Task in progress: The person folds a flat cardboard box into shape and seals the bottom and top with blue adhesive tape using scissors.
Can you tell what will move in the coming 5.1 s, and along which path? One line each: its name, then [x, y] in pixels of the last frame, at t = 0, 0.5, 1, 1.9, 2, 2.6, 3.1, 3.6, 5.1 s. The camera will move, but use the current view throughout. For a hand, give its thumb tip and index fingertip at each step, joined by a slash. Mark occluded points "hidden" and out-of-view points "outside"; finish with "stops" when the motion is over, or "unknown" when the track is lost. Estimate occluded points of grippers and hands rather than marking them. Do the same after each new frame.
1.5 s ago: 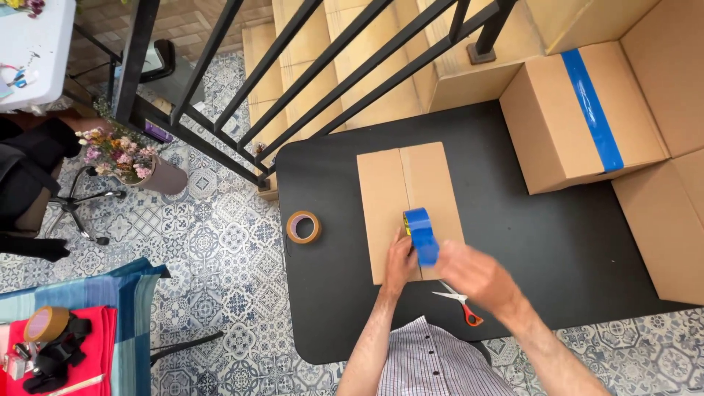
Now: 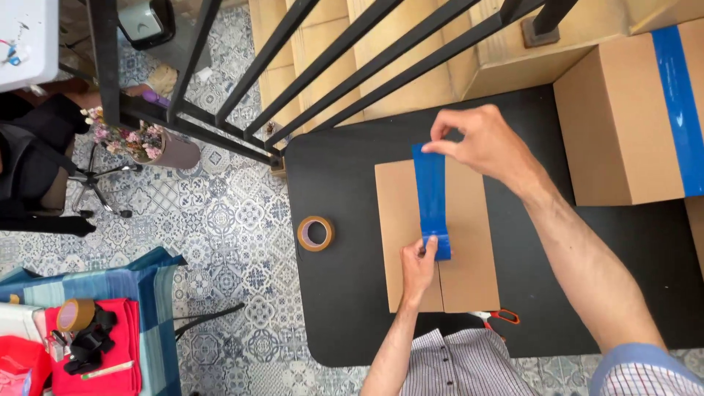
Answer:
blue tape roll: [437, 246] [441, 248] [440, 247] [442, 252] [442, 254] [434, 252] [439, 292] [449, 314] [458, 348]
small cardboard box: [437, 234] [437, 234] [437, 234] [437, 234] [437, 234] [437, 234] [434, 231] [437, 226] [432, 202]
left hand: [437, 233]/[445, 255] [439, 235]/[463, 255] [436, 235]/[459, 257] [436, 240]/[460, 266] [431, 240]/[458, 265] [438, 325]/[448, 303] [430, 308]/[439, 301] [436, 303]/[441, 292] [428, 279]/[427, 256]
right hand: [428, 147]/[434, 139] [424, 138]/[428, 129] [423, 154]/[428, 147] [461, 144]/[447, 162] [483, 156]/[460, 168] [426, 273]/[424, 262] [438, 304]/[433, 298] [447, 323]/[444, 318] [457, 346]/[448, 343]

